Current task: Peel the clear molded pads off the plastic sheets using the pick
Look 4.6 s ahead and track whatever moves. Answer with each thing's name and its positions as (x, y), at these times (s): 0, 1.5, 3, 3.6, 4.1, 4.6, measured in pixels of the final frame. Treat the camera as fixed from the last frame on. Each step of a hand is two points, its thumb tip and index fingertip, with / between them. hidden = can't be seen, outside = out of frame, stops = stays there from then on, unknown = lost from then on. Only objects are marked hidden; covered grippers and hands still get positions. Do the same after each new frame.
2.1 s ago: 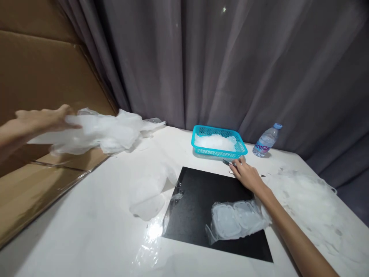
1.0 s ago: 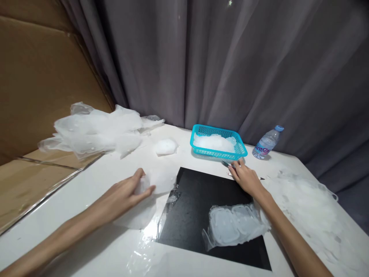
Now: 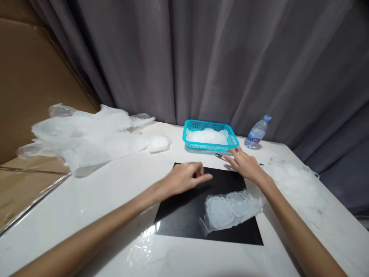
clear plastic sheet of molded pads: (232, 210) (188, 186) (208, 211) (207, 209) (209, 206) (209, 206)
white pick tool: hidden (224, 166) (227, 179) (250, 172) (247, 191) (244, 192)
left hand: (212, 176)/(200, 176) (180, 172)/(176, 164) (205, 244)/(205, 186) (218, 193)/(218, 179) (220, 195)/(218, 180) (221, 197)/(218, 179)
right hand: (226, 157)/(229, 155) (215, 170)/(219, 169) (226, 189)/(235, 187) (245, 163)/(233, 172) (227, 185)/(226, 186) (226, 189)/(222, 190)

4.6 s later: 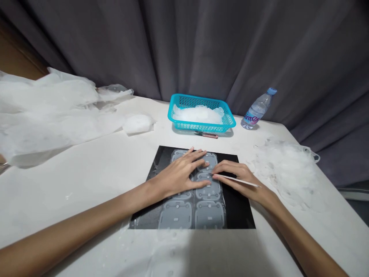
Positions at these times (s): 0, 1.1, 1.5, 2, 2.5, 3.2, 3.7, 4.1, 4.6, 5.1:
white pick tool: (238, 180) (241, 182) (233, 187) (230, 192) (249, 161) (238, 181) (231, 178) (230, 181) (230, 190) (227, 185)
clear molded pad: (210, 160) (210, 160) (210, 160) (209, 159) (218, 144) (202, 163) (201, 162) (202, 162) (202, 163) (205, 160)
left hand: (210, 185)/(208, 164) (210, 185)/(208, 164) (211, 184)/(209, 164) (211, 184)/(209, 160) (209, 179)/(202, 147) (209, 163)/(203, 162) (210, 166)/(203, 161) (209, 166)/(204, 161) (207, 167)/(205, 162) (208, 164)/(204, 161)
right hand: (216, 177)/(212, 178) (221, 178)/(216, 179) (215, 180)/(211, 179) (212, 178)/(207, 169) (233, 142)/(227, 145) (225, 158)/(217, 162) (214, 168)/(213, 171) (214, 168)/(214, 171) (216, 172)/(214, 173) (220, 165)/(219, 167)

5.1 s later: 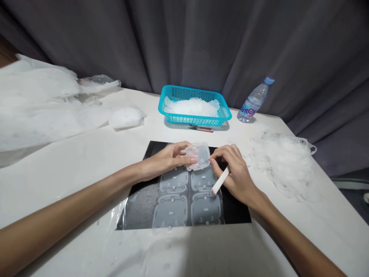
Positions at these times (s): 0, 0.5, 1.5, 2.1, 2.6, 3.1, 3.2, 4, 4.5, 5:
clear plastic sheet of molded pads: (189, 197) (189, 197) (181, 176) (183, 199) (183, 200) (165, 202) (160, 204) (177, 196) (179, 198) (188, 204)
white pick tool: (221, 181) (222, 183) (184, 226) (243, 207) (230, 161) (195, 155) (190, 197) (171, 250) (185, 256) (254, 186)
clear molded pad: (198, 156) (188, 155) hidden (167, 174) (143, 179) hidden hidden hidden hidden hidden
left hand: (200, 160)/(197, 157) (200, 168)/(195, 161) unknown
right hand: (214, 160)/(212, 163) (206, 182)/(211, 169) (177, 197)/(182, 190) (228, 197)/(238, 203) (228, 167)/(230, 166) (193, 149)/(192, 148) (173, 187)/(182, 181) (172, 234)/(183, 225) (203, 225)/(196, 236) (228, 171)/(214, 180)

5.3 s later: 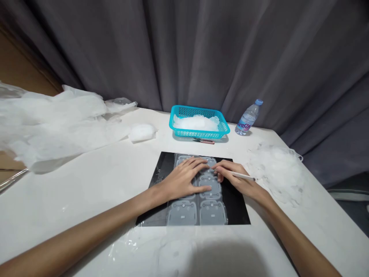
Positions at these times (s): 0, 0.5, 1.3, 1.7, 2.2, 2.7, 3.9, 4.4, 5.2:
white pick tool: (240, 175) (236, 177) (231, 186) (235, 183) (234, 178) (234, 178) (238, 179) (236, 177) (232, 179)
left hand: (212, 191)/(210, 168) (212, 185)/(209, 169) (209, 183)/(208, 168) (203, 185)/(205, 167) (207, 184)/(207, 167) (207, 185)/(205, 167) (205, 187)/(205, 167) (205, 183)/(204, 168) (212, 184)/(206, 168)
right hand: (219, 168)/(215, 174) (216, 176)/(216, 178) (215, 179)/(212, 181) (216, 170)/(214, 171) (216, 172)/(213, 175) (215, 174)/(216, 172) (217, 172)/(218, 173) (213, 175)/(213, 178) (212, 178)/(211, 179)

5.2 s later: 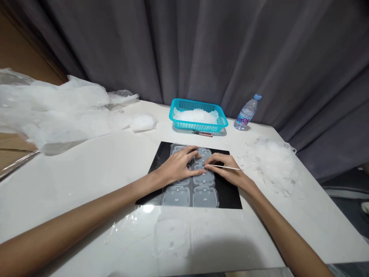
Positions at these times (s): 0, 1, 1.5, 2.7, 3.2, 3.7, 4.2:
white pick tool: (225, 167) (223, 172) (226, 174) (213, 159) (218, 163) (226, 169) (223, 168)
clear molded pad: (204, 155) (204, 155) (202, 155) (201, 169) (198, 167) stops
left hand: (206, 172)/(201, 158) (205, 172)/(200, 156) (206, 172)/(200, 150) (200, 167)/(199, 173) (197, 161)/(194, 166) (195, 155)/(193, 162) (197, 161)/(199, 161)
right hand: (206, 165)/(206, 167) (207, 167)/(206, 169) (207, 157)/(203, 157) (200, 153)/(201, 159) (215, 148)/(209, 149) (205, 161)/(204, 160) (205, 160)/(205, 162)

